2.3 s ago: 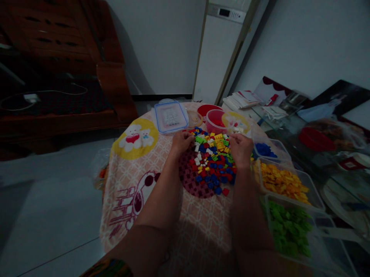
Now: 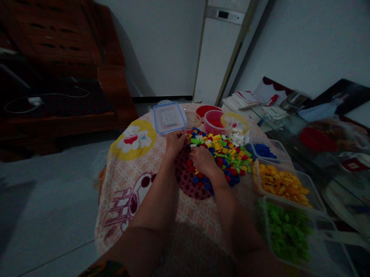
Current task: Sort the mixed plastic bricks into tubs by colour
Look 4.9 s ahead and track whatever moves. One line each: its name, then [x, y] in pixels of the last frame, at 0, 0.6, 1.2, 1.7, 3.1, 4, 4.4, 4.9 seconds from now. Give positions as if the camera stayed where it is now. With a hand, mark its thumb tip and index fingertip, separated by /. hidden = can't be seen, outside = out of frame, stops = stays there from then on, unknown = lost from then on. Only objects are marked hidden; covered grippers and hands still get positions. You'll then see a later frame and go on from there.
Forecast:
white plastic brick: hidden hidden [194, 162] [208, 141] hidden hidden hidden hidden
right hand: [191, 156]/[190, 161] [192, 154]/[190, 156] [192, 158]/[192, 162] [209, 143]/[206, 149] [196, 154]/[198, 155] [238, 137]/[240, 136] [213, 145]/[210, 147] [205, 154]/[204, 156]

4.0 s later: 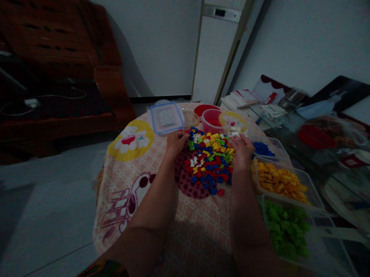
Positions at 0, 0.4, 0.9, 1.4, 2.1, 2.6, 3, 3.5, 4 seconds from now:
white plastic brick: [195, 159] [195, 159] [195, 159] [195, 159] [195, 159] [195, 159] [196, 159] [207, 142] hidden
right hand: [236, 136]/[238, 134] [211, 144]/[208, 146] [204, 153]/[202, 155] [199, 154]/[200, 155] [237, 135]/[241, 131] [206, 149]/[203, 149] [196, 164]/[193, 162] [205, 148]/[207, 147] [241, 134]/[246, 131]

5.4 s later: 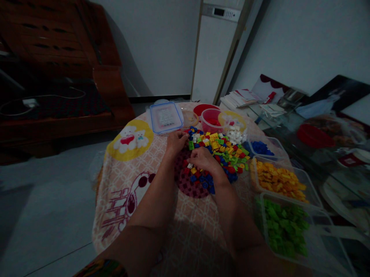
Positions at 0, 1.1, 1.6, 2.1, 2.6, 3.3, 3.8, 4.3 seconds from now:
right hand: [187, 161]/[190, 164] [233, 134]/[235, 130] [205, 158]/[203, 160] [201, 158]/[199, 157] [211, 142]/[212, 143] [237, 135]/[239, 138] [236, 135]/[239, 132] [204, 164]/[201, 165]

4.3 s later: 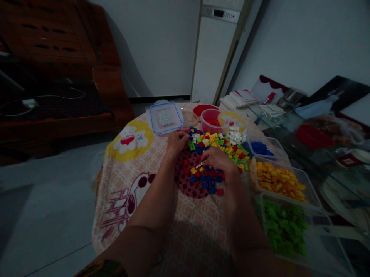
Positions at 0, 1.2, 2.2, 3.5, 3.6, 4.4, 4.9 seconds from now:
small white plastic brick: [201, 164] [206, 147] hidden hidden hidden hidden hidden
right hand: [203, 164]/[201, 165] [206, 149]/[205, 148] [208, 150]/[207, 151] [222, 139]/[225, 138] [229, 136]/[232, 136] [197, 166]/[193, 168] [196, 166]/[194, 167]

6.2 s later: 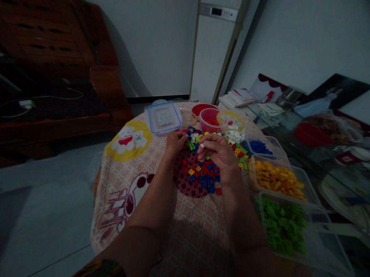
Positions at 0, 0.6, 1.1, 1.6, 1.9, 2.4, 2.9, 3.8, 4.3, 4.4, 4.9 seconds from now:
right hand: [202, 143]/[200, 143] [204, 141]/[205, 142] [203, 141]/[204, 143] [199, 143]/[200, 144] [197, 142]/[198, 144] [200, 141]/[201, 142] [238, 131]/[241, 128] [242, 132]/[246, 125] [239, 131]/[240, 128] [234, 131]/[233, 130] [230, 135]/[228, 133]

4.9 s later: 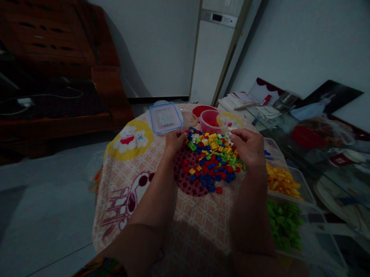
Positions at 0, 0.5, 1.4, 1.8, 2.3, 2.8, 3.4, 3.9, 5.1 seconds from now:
pile of mixed plastic bricks: [212, 158] [212, 158] [212, 158] [212, 158] [212, 154] [216, 150] [213, 150] [217, 151] [213, 151]
left hand: [186, 134]/[187, 138] [189, 137]/[189, 139] [201, 136]/[202, 135] [209, 121]/[209, 116] [221, 203]/[228, 197] [220, 160]/[223, 160] [193, 172]/[197, 153] [211, 142]/[216, 134] [207, 125]/[207, 120]
right hand: [231, 136]/[228, 133] [228, 159]/[226, 155] [232, 163]/[226, 162] [232, 162]/[226, 163] unknown

